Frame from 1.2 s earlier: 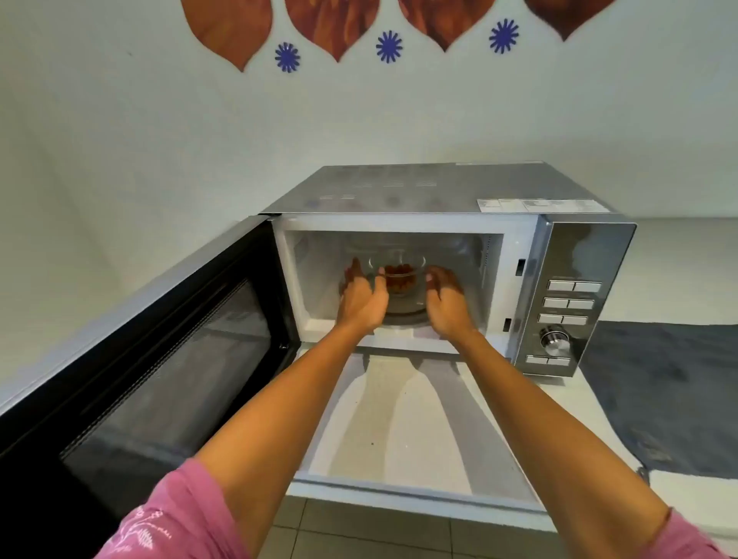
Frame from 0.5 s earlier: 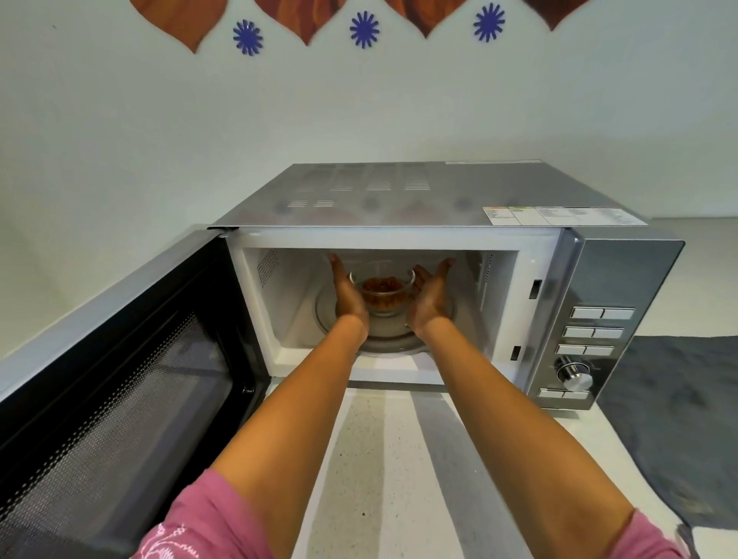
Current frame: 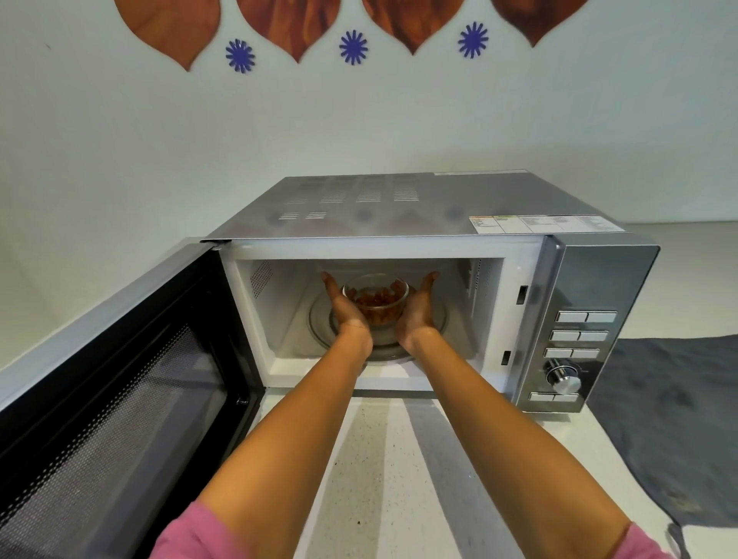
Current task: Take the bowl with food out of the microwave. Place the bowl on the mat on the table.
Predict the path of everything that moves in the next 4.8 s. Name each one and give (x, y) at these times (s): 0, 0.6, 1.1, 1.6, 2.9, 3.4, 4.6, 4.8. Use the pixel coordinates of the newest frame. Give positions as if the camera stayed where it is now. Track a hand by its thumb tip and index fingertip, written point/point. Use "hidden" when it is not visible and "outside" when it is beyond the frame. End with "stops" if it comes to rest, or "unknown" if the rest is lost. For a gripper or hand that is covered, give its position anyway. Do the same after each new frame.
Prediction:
glass bowl with food: (378, 300) (387, 316) (428, 372) (541, 432) outside outside outside outside
left hand: (326, 272)/(346, 285) (318, 285)/(342, 293) (355, 336)/(398, 335) (477, 392)/(509, 388) (710, 358)/(717, 368) (715, 352)/(733, 365) (686, 396)/(665, 341) (620, 382)/(587, 323)
right hand: (435, 268)/(397, 280) (445, 290)/(411, 291) (498, 347)/(448, 339) (634, 421)/(561, 396) outside outside outside (733, 348)/(693, 306)

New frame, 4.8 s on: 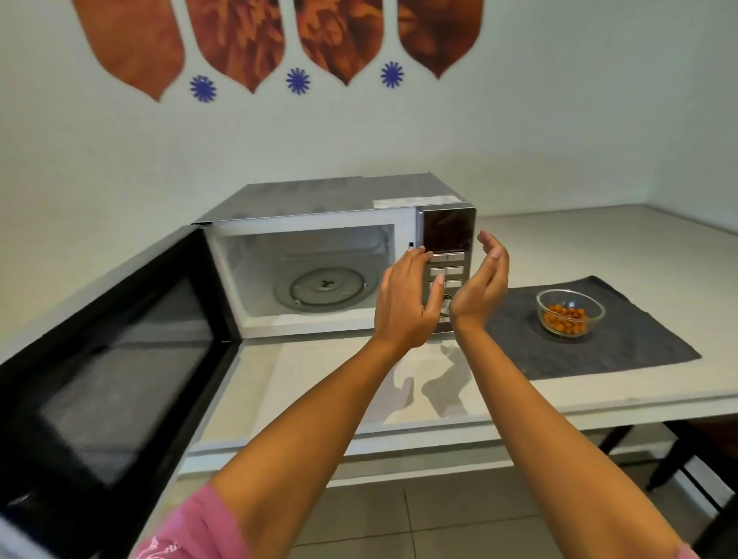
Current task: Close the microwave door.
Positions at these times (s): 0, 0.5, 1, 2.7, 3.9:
microwave door: (125, 369) (125, 369) (118, 383) (290, 331) (305, 290)
left hand: (442, 279)/(431, 254) (310, 267)/(297, 237) (151, 299)/(82, 260) (364, 234)/(325, 209) (377, 199)/(359, 185)
right hand: (494, 255)/(481, 237) (372, 237)/(353, 222) (197, 252)/(172, 241) (414, 203)/(380, 202) (388, 192)/(392, 184)

